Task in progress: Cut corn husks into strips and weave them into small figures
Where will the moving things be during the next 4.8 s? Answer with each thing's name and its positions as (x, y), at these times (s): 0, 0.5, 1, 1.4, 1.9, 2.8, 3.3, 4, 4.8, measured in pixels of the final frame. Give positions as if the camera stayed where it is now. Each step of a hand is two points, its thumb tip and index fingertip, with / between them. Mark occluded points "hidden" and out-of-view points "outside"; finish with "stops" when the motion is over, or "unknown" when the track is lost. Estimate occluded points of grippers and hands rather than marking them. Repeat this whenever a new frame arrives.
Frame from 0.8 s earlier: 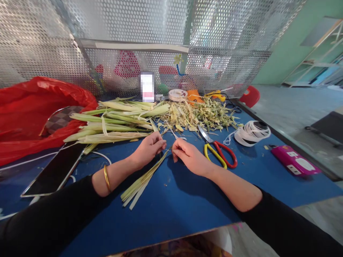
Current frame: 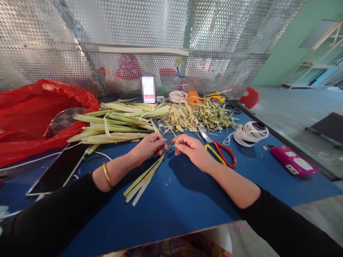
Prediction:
left hand: (169, 140)/(165, 147) (173, 153)/(174, 154) (175, 152)/(171, 153) (176, 152)/(172, 153) (175, 147)/(171, 149) (177, 153)/(173, 153) (175, 149)/(171, 151) stops
right hand: (177, 146)/(178, 150) (175, 147)/(175, 151) (177, 152)/(171, 151) (177, 148)/(179, 150) (182, 146)/(179, 146) (176, 146)/(179, 152) (181, 143)/(176, 144) (176, 145)/(175, 149) (177, 146)/(178, 149)

